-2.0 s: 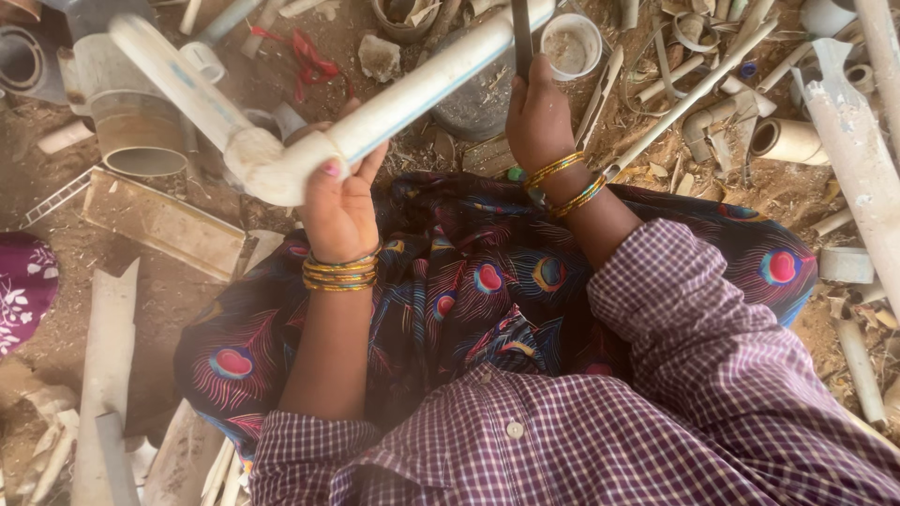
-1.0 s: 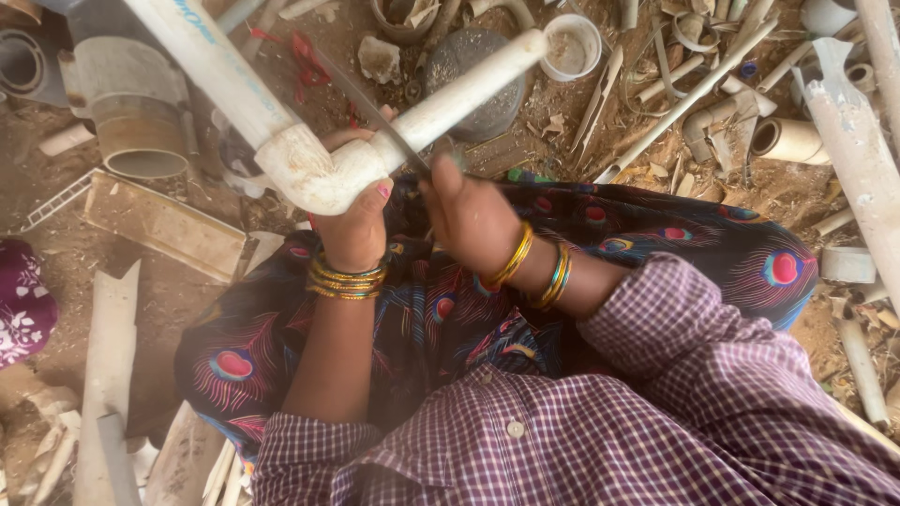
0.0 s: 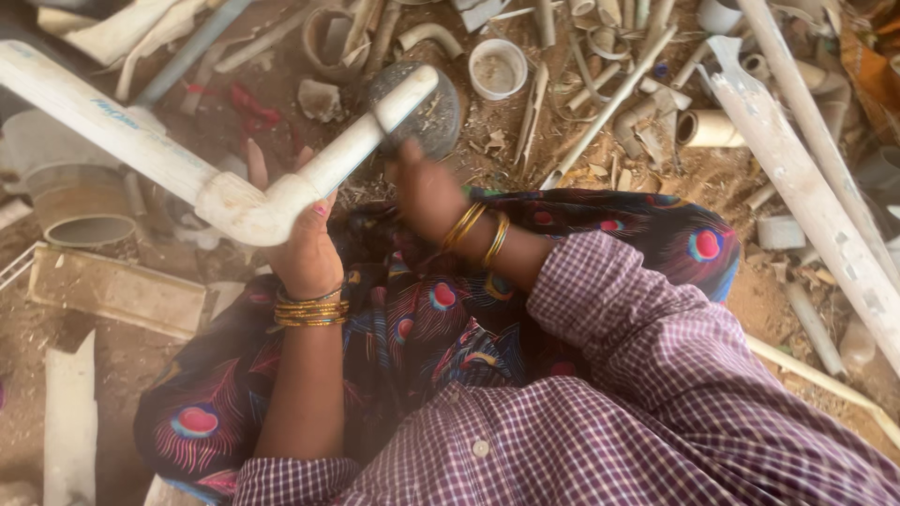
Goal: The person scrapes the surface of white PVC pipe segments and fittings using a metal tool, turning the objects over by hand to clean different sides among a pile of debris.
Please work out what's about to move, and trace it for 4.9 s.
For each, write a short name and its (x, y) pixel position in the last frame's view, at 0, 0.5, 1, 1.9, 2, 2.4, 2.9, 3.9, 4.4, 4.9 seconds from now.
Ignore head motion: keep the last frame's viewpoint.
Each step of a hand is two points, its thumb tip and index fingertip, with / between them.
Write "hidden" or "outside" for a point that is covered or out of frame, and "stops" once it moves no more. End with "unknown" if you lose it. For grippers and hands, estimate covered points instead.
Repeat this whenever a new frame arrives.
white L-shaped PVC pipe with blue stripe: (321, 174) (328, 176) (333, 186) (332, 175) (335, 176) (358, 173) (373, 166) (323, 191) (316, 193) (320, 186)
dark metal scraping knife: (382, 124) (364, 138) (379, 125) (388, 114) (418, 100) (408, 85) (403, 102) (418, 87) (405, 93) (379, 112)
left hand: (318, 204)/(252, 148) (333, 201)/(271, 144) (344, 205)/(263, 156) (316, 203)/(278, 161) (319, 204)/(286, 160) (325, 213)/(328, 170) (332, 216)/(333, 166) (315, 213)/(266, 156) (321, 212)/(269, 165) (307, 218)/(272, 163)
right hand: (391, 172)/(405, 161) (391, 175)/(400, 168) (409, 186)/(413, 173) (406, 159)/(409, 144) (404, 146)/(401, 137) (410, 138)/(413, 134) (408, 143)/(407, 117) (405, 142)/(403, 137) (398, 162)/(419, 140) (412, 158)/(412, 141)

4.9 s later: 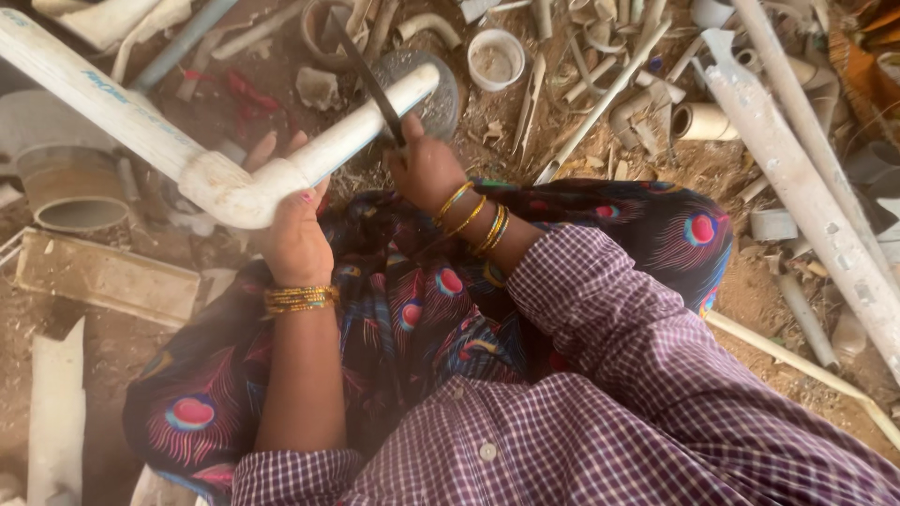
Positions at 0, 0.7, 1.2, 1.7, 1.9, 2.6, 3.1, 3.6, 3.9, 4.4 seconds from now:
white L-shaped PVC pipe with blue stripe: (316, 159) (280, 171) (229, 208) (239, 219) (242, 217) (262, 210) (273, 208) (262, 218) (262, 219) (266, 206)
dark metal scraping knife: (374, 90) (375, 88) (414, 62) (372, 122) (411, 62) (409, 88) (412, 95) (415, 72) (448, 29) (386, 122)
left hand: (304, 191)/(266, 135) (258, 178)/(243, 139) (295, 168)/(276, 158) (307, 171)/(292, 162) (301, 170)/(288, 162) (283, 166)/(292, 157) (285, 169)/(298, 157) (282, 170)/(302, 159) (280, 166)/(304, 157) (298, 160)/(313, 151)
right hand: (409, 137)/(408, 120) (403, 147)/(412, 108) (422, 115)/(429, 103) (418, 165)/(426, 150) (428, 142)/(441, 138) (414, 138)/(424, 135) (420, 143)/(418, 132) (420, 128)/(416, 126) (441, 104)/(444, 80) (413, 142)/(421, 130)

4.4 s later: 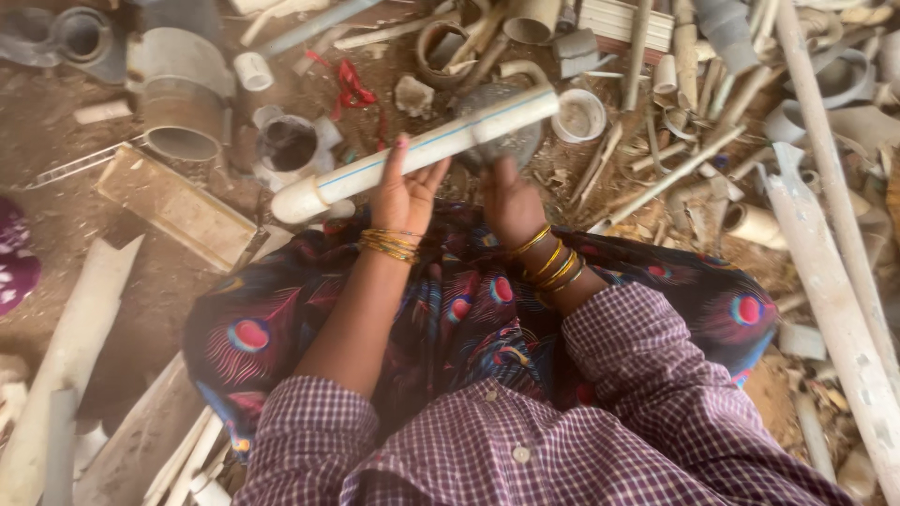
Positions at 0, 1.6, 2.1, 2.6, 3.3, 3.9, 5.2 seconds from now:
white L-shaped PVC pipe with blue stripe: (359, 174) (479, 121) outside hidden hidden hidden hidden
dark metal scraping knife: (481, 138) (687, 197) (667, 185) (503, 195) (550, 128) (592, 83) (506, 121)
left hand: (403, 144)/(413, 142) (555, 91)/(532, 55) (109, 470)/(106, 452) outside (651, 349)/(657, 336) (577, 252)/(575, 239) outside
right hand: (498, 162)/(508, 154) (649, 237)/(656, 244) (649, 222)/(653, 224) (514, 230)/(524, 225) (556, 169)/(558, 171) (585, 127)/(594, 120) (541, 142)/(542, 140)

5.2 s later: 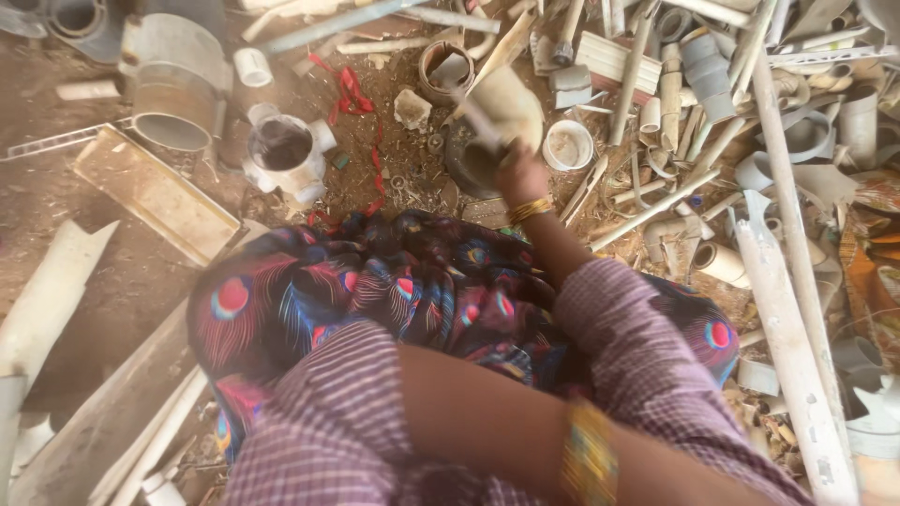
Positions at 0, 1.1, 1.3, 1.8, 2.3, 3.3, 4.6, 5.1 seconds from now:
dark metal scraping knife: (484, 126) (558, 130) (575, 130) (563, 137) (544, 139) (579, 128) (500, 150) (500, 147)
beige curved PVC elbow fitting: (503, 105) (503, 105) (503, 105) (503, 105) (503, 105) (510, 95) (514, 109) (538, 105)
left hand: outside/(790, 480) (460, 240)/(456, 232) (491, 271)/(503, 273) (427, 237)/(421, 233) (444, 257)/(441, 256) (523, 172)/(513, 181) (456, 142)/(451, 156) (461, 139)/(457, 149)
right hand: (515, 149)/(516, 148) (579, 173)/(592, 168) (579, 169)/(594, 161) (572, 174)/(587, 165) (571, 183)/(584, 176) (593, 174)/(594, 179) (506, 211)/(515, 166) (502, 213)/(514, 161)

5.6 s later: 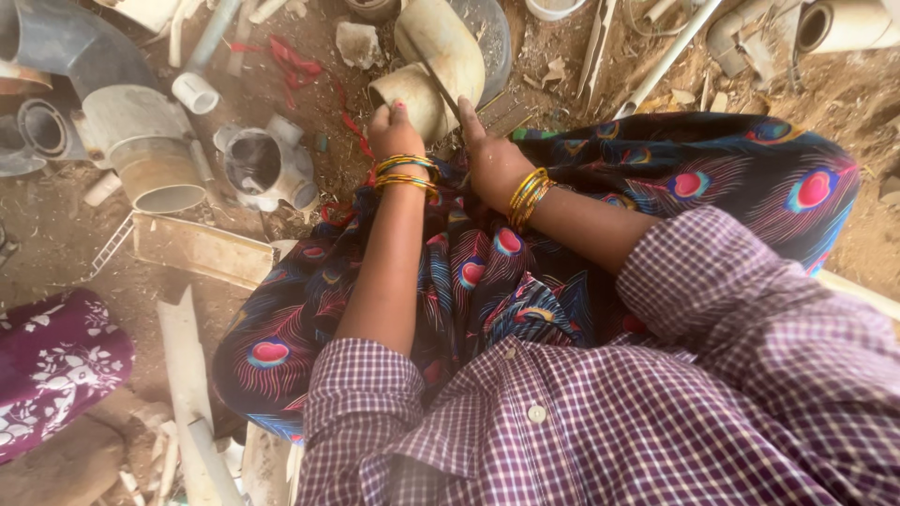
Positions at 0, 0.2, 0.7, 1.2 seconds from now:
dark metal scraping knife: (435, 77) (457, 86) (424, 54) (435, 57)
beige curved PVC elbow fitting: (442, 73) (438, 67) (431, 68) (424, 78)
left hand: (398, 96)/(408, 109) (395, 99)/(401, 104) (419, 103)/(423, 117) (451, 101)/(455, 104)
right hand: (485, 150)/(476, 82) (489, 156)/(486, 126) (468, 145)/(463, 91) (476, 131)/(473, 87)

